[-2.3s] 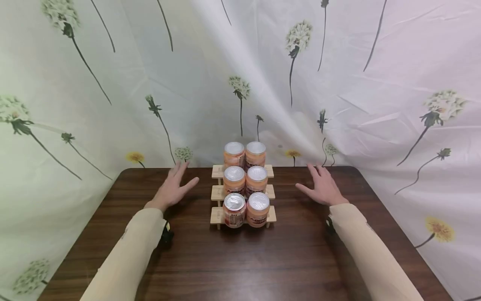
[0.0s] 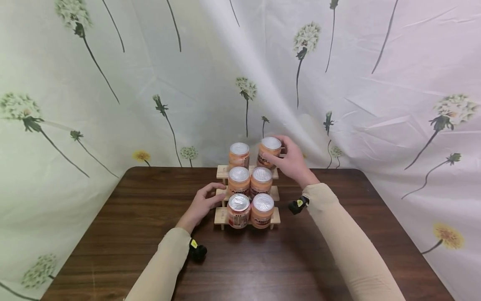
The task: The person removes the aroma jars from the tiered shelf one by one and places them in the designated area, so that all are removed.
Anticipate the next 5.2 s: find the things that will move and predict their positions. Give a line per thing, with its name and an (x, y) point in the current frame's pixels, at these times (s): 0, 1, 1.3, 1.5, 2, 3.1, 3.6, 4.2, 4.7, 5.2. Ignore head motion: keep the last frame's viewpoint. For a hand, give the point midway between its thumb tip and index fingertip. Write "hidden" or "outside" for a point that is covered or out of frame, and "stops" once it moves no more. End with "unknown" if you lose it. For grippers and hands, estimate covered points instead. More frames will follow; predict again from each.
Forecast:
orange can with silver top: (269, 152) (296, 161) (295, 168) (294, 173) (290, 183) stops
right hand: (258, 146) (286, 154) (285, 162) (284, 168) (281, 177) (279, 165) (259, 152) (233, 151) (229, 151) (228, 153)

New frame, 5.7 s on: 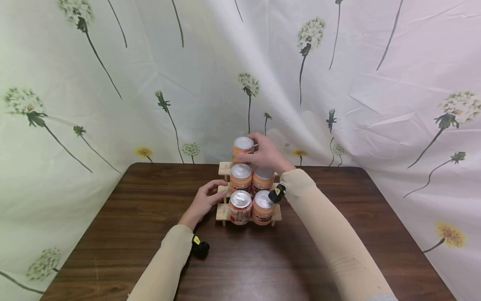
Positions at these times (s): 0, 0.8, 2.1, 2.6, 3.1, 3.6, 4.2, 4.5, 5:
orange can with silver top: (243, 150) (271, 139) (323, 159) (326, 167) (325, 174) (321, 179) (314, 185) stops
right hand: (231, 148) (260, 135) (314, 153) (318, 160) (316, 168) (311, 174) (305, 180) stops

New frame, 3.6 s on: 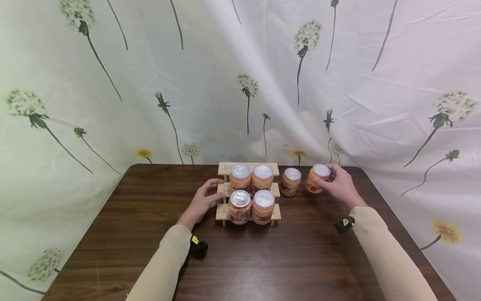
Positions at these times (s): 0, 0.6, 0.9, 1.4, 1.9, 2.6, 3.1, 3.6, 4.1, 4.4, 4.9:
orange can with silver top: (262, 177) (262, 177) (262, 177) (262, 177) (262, 177) (262, 177) (263, 177) (263, 177) (263, 177) (268, 175) (280, 172)
right hand: (309, 174) (304, 179) (303, 180) (302, 180) (303, 168) (264, 168) (252, 173) (251, 175) (252, 174) (256, 171) (270, 166)

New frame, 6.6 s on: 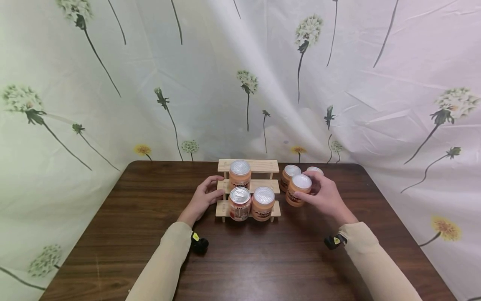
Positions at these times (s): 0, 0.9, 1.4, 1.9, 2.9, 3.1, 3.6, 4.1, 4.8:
orange can with silver top: (240, 173) (240, 173) (240, 173) (240, 173) (240, 173) (240, 173) (240, 173) (252, 166) (280, 164)
right hand: (288, 184) (285, 193) (285, 190) (271, 173) (229, 170) (228, 170) (229, 170) (241, 160) (270, 157)

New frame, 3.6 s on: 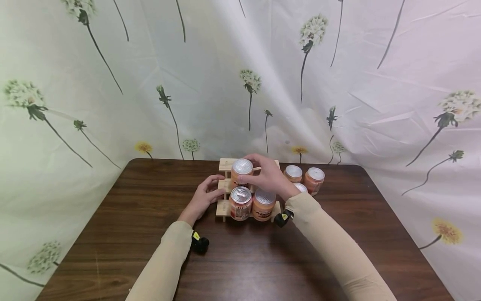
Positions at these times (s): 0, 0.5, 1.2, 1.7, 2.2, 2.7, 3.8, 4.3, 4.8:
orange can with silver top: (242, 172) (254, 166) (282, 164) (303, 170) (323, 177) (329, 187) (318, 200) stops
right hand: (231, 170) (242, 160) (272, 157) (294, 163) (313, 169) (320, 180) (310, 193) (308, 183) (272, 192)

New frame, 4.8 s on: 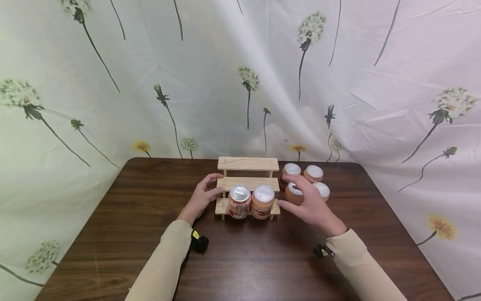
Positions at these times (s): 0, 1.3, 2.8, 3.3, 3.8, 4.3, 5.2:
orange can with silver top: (262, 201) (262, 203) (287, 212) (294, 215) (296, 219) stops
right hand: (270, 191) (250, 198) (275, 207) (283, 210) (285, 213) (289, 213) (289, 209)

